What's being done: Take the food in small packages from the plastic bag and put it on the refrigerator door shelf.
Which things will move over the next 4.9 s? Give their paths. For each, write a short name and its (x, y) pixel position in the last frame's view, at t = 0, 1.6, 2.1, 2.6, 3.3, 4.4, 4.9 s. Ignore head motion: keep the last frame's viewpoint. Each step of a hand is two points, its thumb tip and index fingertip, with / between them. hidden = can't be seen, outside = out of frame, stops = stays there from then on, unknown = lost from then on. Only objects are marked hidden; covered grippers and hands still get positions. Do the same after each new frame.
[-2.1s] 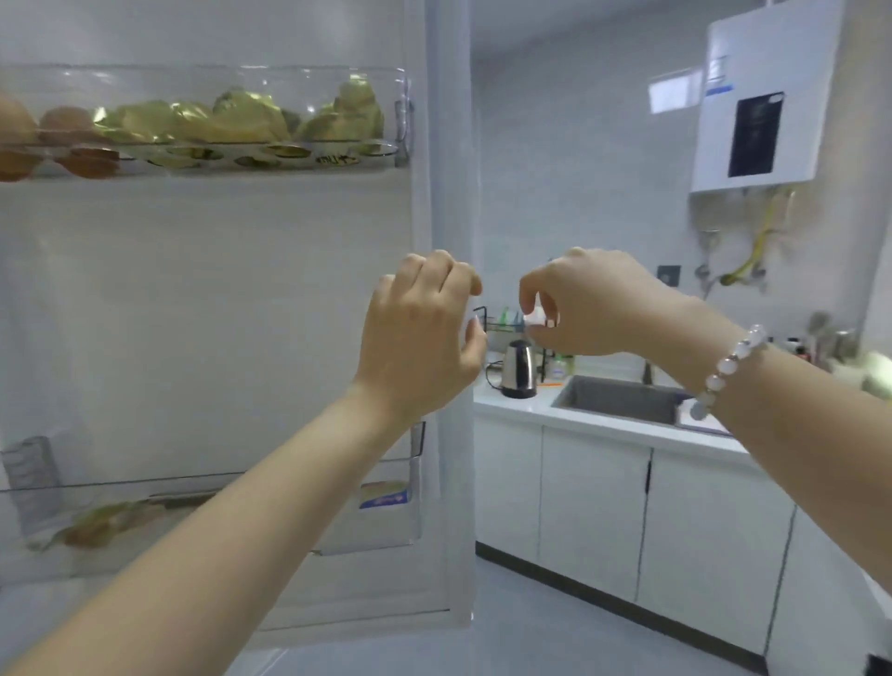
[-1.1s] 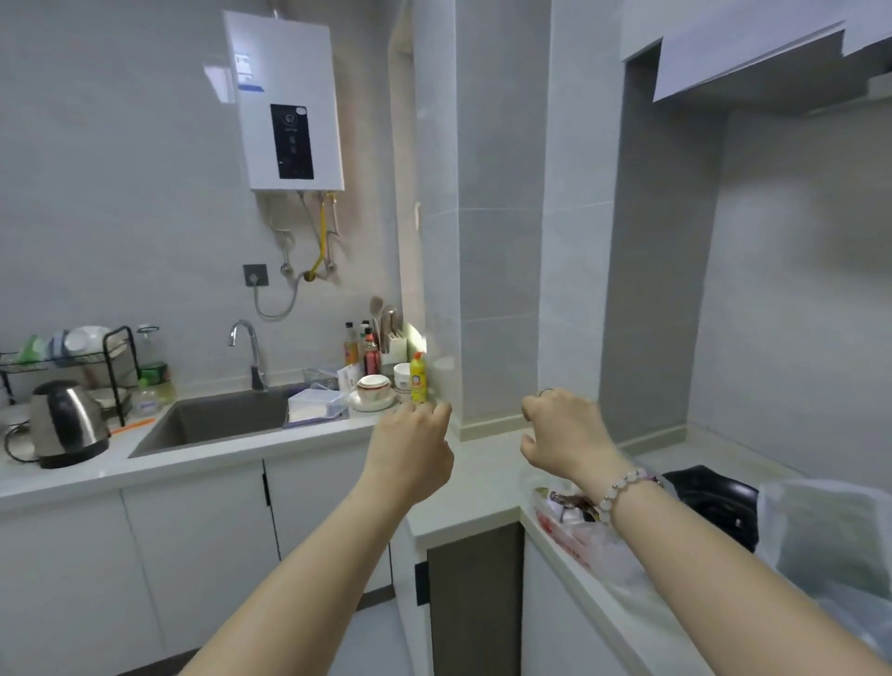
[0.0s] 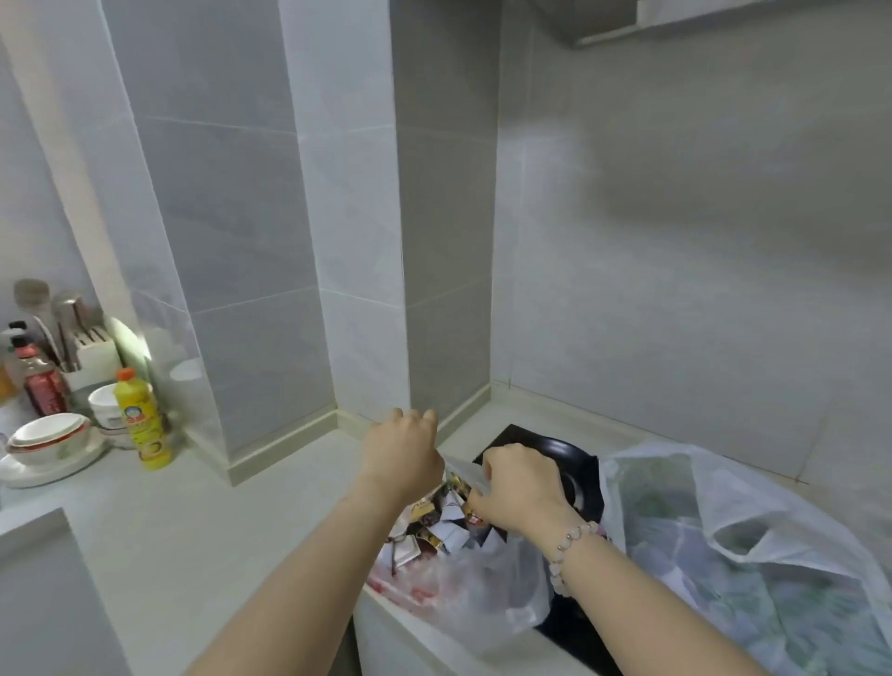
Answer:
white snack packet: hidden hidden hidden hidden hidden (423, 492) (382, 396)
white snack packet with dark red logo: hidden hidden hidden hidden (422, 479) (465, 469) (444, 407)
clear plastic bag with red print: (460, 565) (439, 551) (438, 546) (431, 534) (428, 512) stops
left hand: (430, 437)/(427, 428) (386, 514)/(382, 516) (396, 526)/(391, 533) (386, 491)/(371, 496) (409, 527)/(423, 521) (423, 484)/(427, 468) (376, 399)/(390, 375)

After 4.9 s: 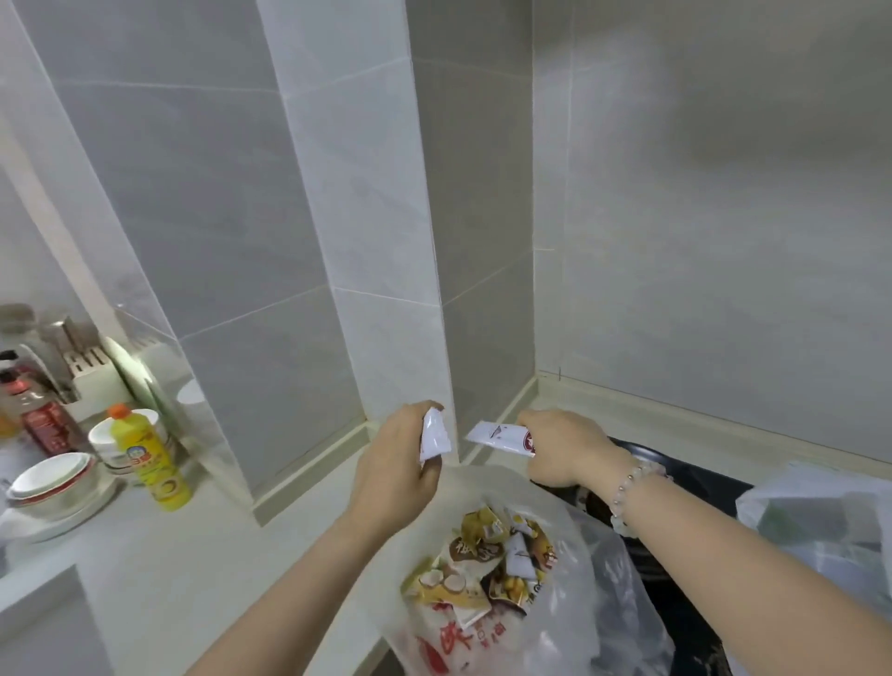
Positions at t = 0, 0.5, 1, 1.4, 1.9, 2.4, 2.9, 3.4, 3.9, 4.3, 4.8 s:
white snack packet: (432, 438) (219, 487) outside hidden hidden hidden hidden hidden hidden hidden hidden
white snack packet with dark red logo: (513, 440) (380, 430) (124, 618) hidden hidden hidden hidden hidden hidden hidden hidden
left hand: (425, 443)/(440, 408) (245, 469)/(285, 419) outside unknown
right hand: (536, 457)/(526, 440) (403, 425)/(388, 416) (158, 583)/(113, 584) unknown

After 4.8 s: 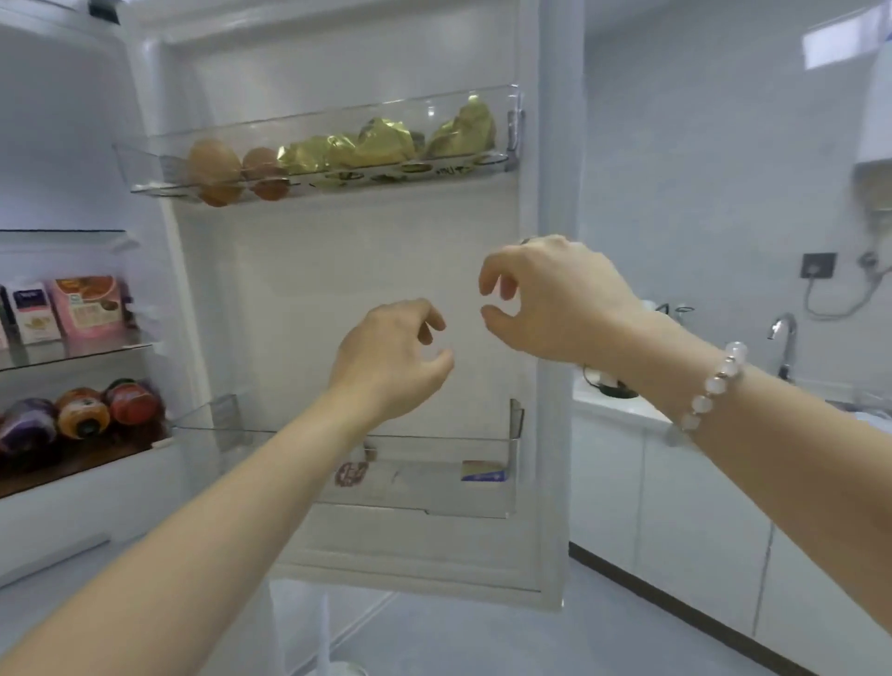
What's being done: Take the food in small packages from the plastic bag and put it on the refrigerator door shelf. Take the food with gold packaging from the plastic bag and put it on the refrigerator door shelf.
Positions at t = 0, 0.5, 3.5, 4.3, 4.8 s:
left hand: (454, 338)/(445, 320) outside unknown
right hand: (477, 302)/(477, 282) outside unknown

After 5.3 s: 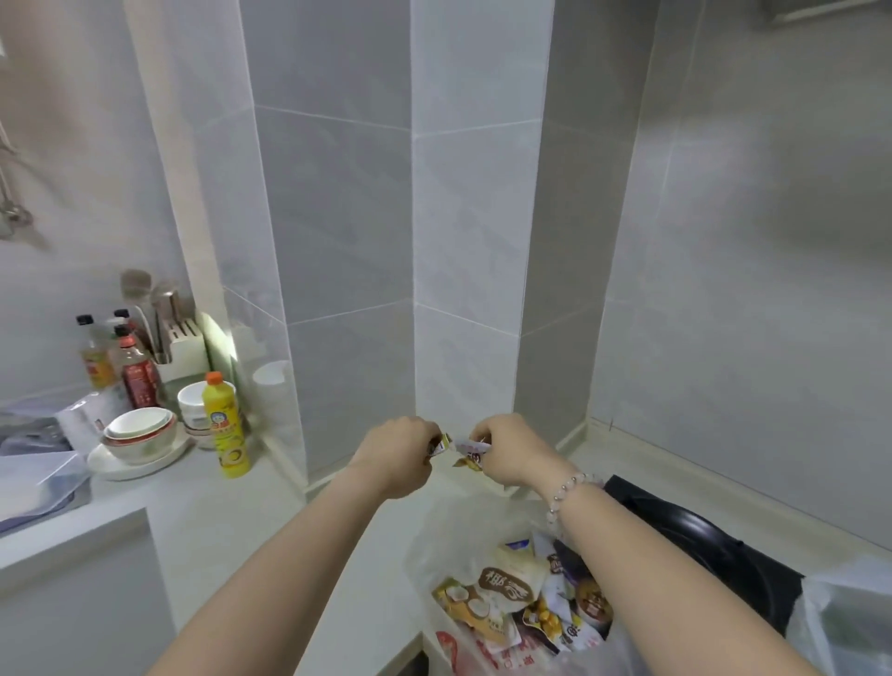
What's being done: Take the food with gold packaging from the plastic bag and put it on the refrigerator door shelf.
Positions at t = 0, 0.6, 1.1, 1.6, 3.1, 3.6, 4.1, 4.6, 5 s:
small gold snack packet: (439, 445) (256, 432) hidden hidden hidden hidden hidden hidden hidden
gold and white snack packet: (471, 453) (346, 400) outside hidden hidden hidden hidden hidden hidden
left hand: (415, 447)/(426, 447) (236, 458)/(240, 434) unknown
right hand: (485, 452)/(468, 452) (368, 399)/(348, 387) outside unknown

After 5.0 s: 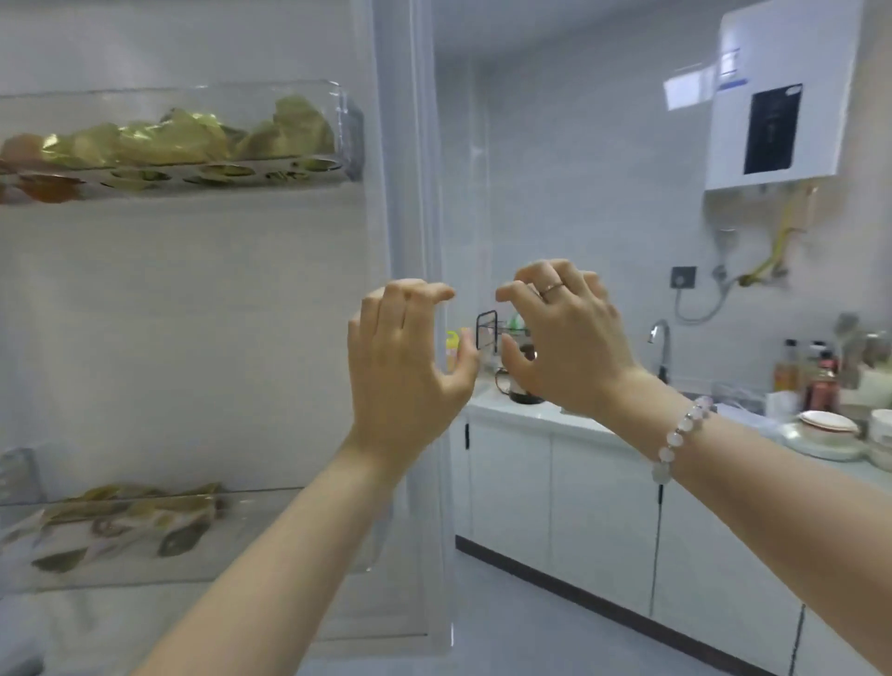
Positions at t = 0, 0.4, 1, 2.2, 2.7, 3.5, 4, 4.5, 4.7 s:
left hand: (463, 329)/(443, 295) (691, 405)/(695, 370) outside outside outside outside outside outside outside
right hand: (512, 338)/(513, 303) (832, 444)/(838, 397) outside outside unknown

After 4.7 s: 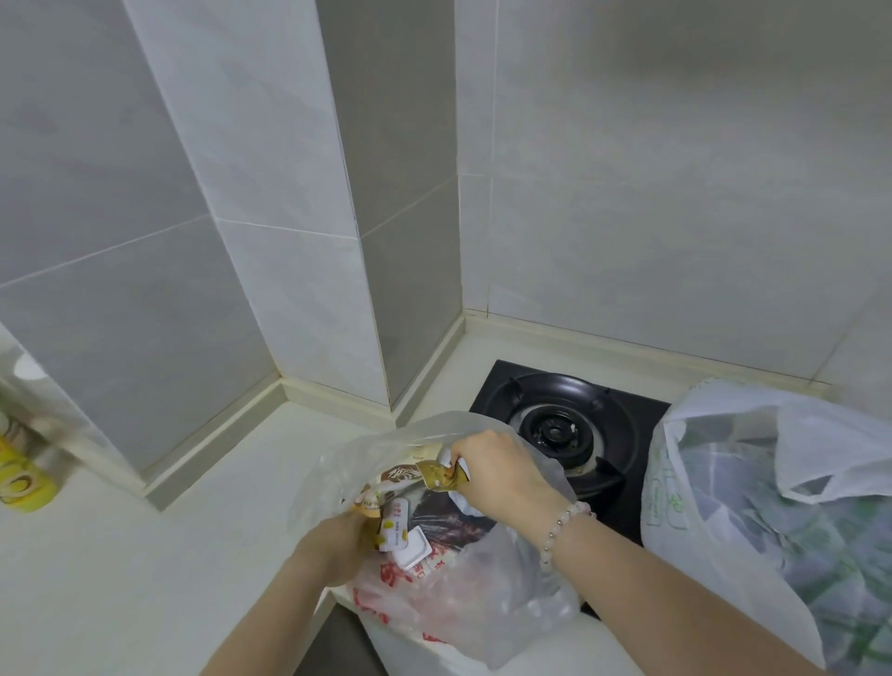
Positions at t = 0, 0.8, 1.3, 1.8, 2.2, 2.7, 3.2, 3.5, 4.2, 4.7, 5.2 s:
gold coconut-print snack packet: (386, 525) (393, 532) (313, 452) outside hidden hidden hidden hidden hidden hidden hidden
gold and brown snack packet: (443, 474) (435, 477) (358, 373) (131, 426) hidden hidden hidden hidden hidden hidden hidden
left hand: (369, 533)/(375, 515) (392, 535)/(405, 512) (296, 477)/(305, 441) outside unknown
right hand: (467, 474)/(456, 474) (456, 469)/(445, 468) (378, 357)/(352, 352) (144, 420)/(134, 425) unknown

